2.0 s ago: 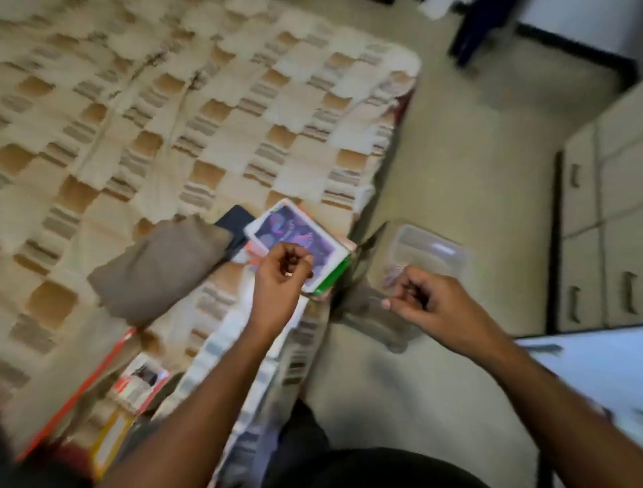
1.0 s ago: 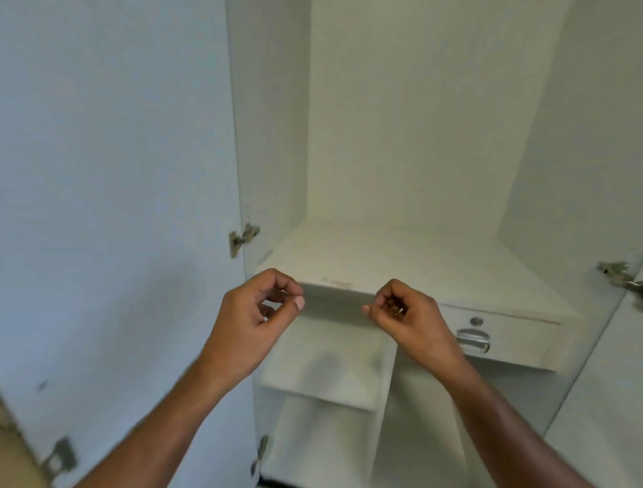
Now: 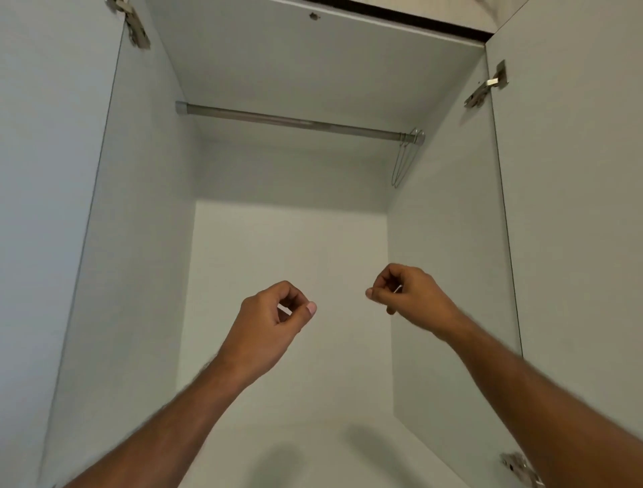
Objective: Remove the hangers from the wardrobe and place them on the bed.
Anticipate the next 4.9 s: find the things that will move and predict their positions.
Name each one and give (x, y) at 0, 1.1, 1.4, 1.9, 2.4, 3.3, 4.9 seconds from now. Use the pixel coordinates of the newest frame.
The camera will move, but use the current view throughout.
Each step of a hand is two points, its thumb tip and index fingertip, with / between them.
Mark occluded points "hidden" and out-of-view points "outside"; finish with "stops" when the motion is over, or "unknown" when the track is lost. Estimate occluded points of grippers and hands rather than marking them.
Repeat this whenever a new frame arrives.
bunch of metal wire hangers: (404, 159) (408, 161) (410, 154) (376, 223) (292, 424) hidden hidden
left hand: (313, 299)/(306, 304) (337, 243)/(333, 234) (339, 247)/(335, 239) (331, 252)/(315, 236) (249, 425)/(249, 430) unknown
right hand: (370, 284)/(380, 285) (409, 129)/(416, 135) (435, 99)/(421, 118) (395, 147)/(394, 175) (320, 296)/(325, 332) unknown

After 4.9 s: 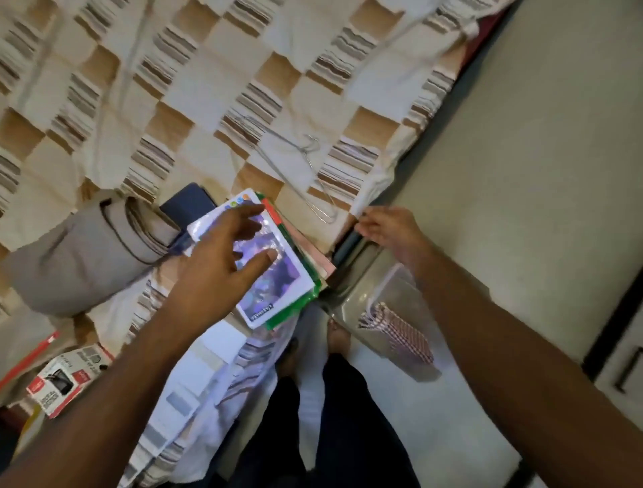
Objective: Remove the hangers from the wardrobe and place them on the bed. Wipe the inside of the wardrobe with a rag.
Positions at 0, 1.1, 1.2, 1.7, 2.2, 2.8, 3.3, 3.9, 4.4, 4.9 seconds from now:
red and white checkered rag: (398, 331) (421, 383) (446, 444) hidden hidden hidden hidden hidden hidden hidden
left hand: (272, 252)/(262, 210) (348, 359)/(362, 329) (348, 383)/(364, 352) outside unknown
right hand: (365, 217)/(362, 217) (427, 366)/(432, 364) (446, 386)/(450, 384) outside unknown

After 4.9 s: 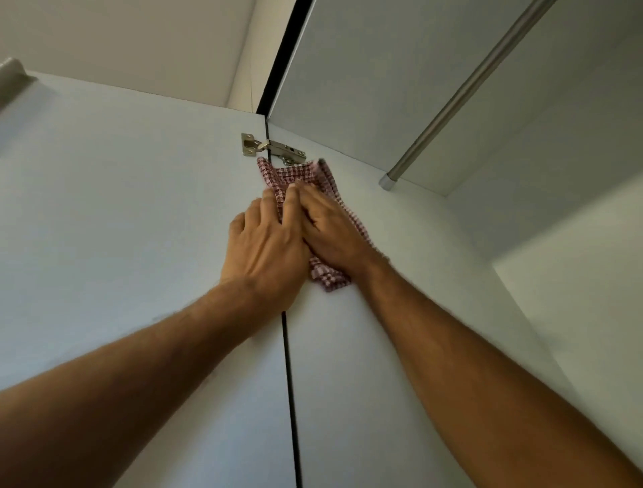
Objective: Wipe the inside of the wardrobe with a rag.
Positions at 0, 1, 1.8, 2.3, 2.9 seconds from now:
red and white checkered rag: (316, 219) (495, 293) (518, 326) (358, 373) (572, 447)
left hand: (295, 231)/(286, 183) (318, 248)/(297, 211) (354, 284)/(309, 239) (345, 266)/(306, 234) (356, 320)/(311, 278)
right hand: (301, 205)/(300, 186) (479, 270)/(482, 260) (492, 310)/(494, 295) (287, 363)/(293, 305) (549, 421)/(546, 398)

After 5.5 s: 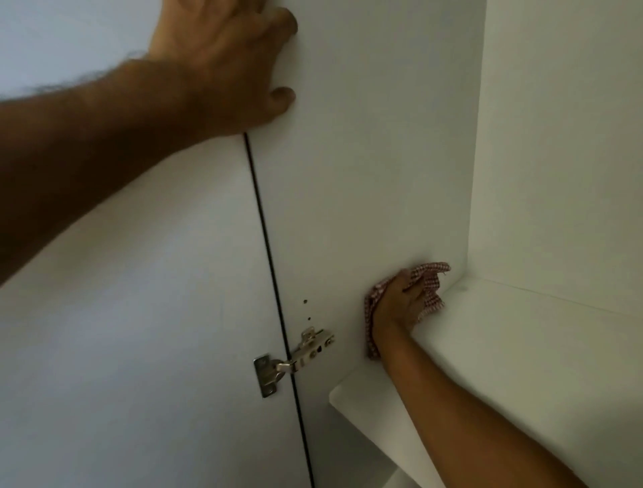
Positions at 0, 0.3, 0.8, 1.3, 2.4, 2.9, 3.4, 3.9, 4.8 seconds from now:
red and white checkered rag: (404, 300) (333, 183) (357, 338) (353, 282) (486, 209) outside outside outside outside
left hand: (225, 109)/(211, 45) (259, 99)/(252, 16) (225, 144)/(229, 70) (226, 166)/(233, 85) (362, 111)/(365, 31) outside outside outside (435, 7)/outside
right hand: (410, 272)/(428, 280) (314, 188)/(339, 160) (365, 323)/(359, 317) (358, 266)/(370, 253) (534, 175)/(530, 169) outside outside outside outside

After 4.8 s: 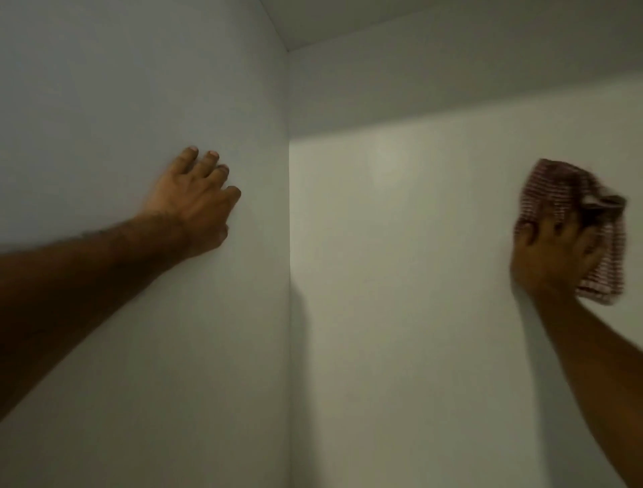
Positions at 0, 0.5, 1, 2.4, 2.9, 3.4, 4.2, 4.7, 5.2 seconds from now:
red and white checkered rag: (573, 227) (334, 311) (571, 330) (380, 446) (380, 480) outside outside (537, 378) (576, 293)
left hand: (230, 217)/(236, 182) (231, 257)/(231, 216) (229, 259)/(232, 217) (229, 265)/(237, 216) unknown
right hand: (528, 228)/(543, 214) (314, 342)/(310, 317) (530, 333)/(546, 317) (367, 474)/(363, 433) outside/(376, 464) outside outside (534, 380)/(539, 355) (536, 298)/(542, 276)

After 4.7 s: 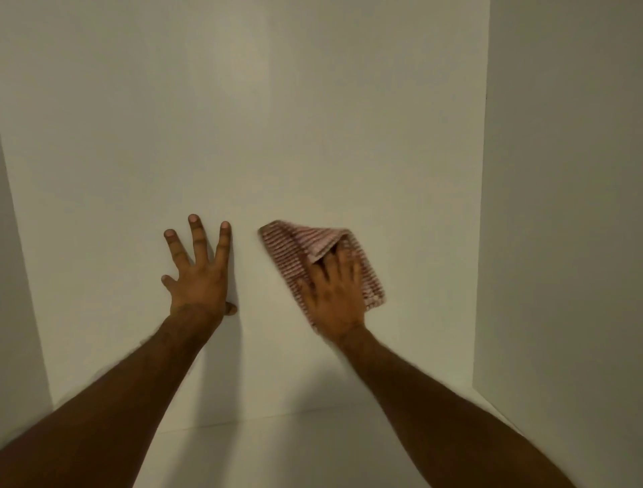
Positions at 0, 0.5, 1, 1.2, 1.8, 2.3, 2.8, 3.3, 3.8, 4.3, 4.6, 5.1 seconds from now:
red and white checkered rag: (321, 270) (356, 189) (455, 125) (419, 99) (459, 44) (398, 33) (459, 114) outside outside hidden outside outside
left hand: (237, 313)/(223, 224) (240, 310)/(219, 224) (239, 306)/(214, 223) (241, 306)/(213, 223) (238, 305)/(220, 222) (239, 306)/(214, 221) (228, 334)/(233, 247) (345, 214)/(340, 148) (355, 222)/(353, 161) (356, 247)/(357, 185) (358, 220)/(360, 159) (361, 224)/(354, 163)
right hand: (319, 271)/(326, 249) (325, 195)/(333, 173) (425, 120)/(447, 101) (373, 94)/(390, 71) (420, 35)/(451, 15) (360, 48)/(377, 11) (518, 43)/(500, 49) outside (497, 13)/outside unknown

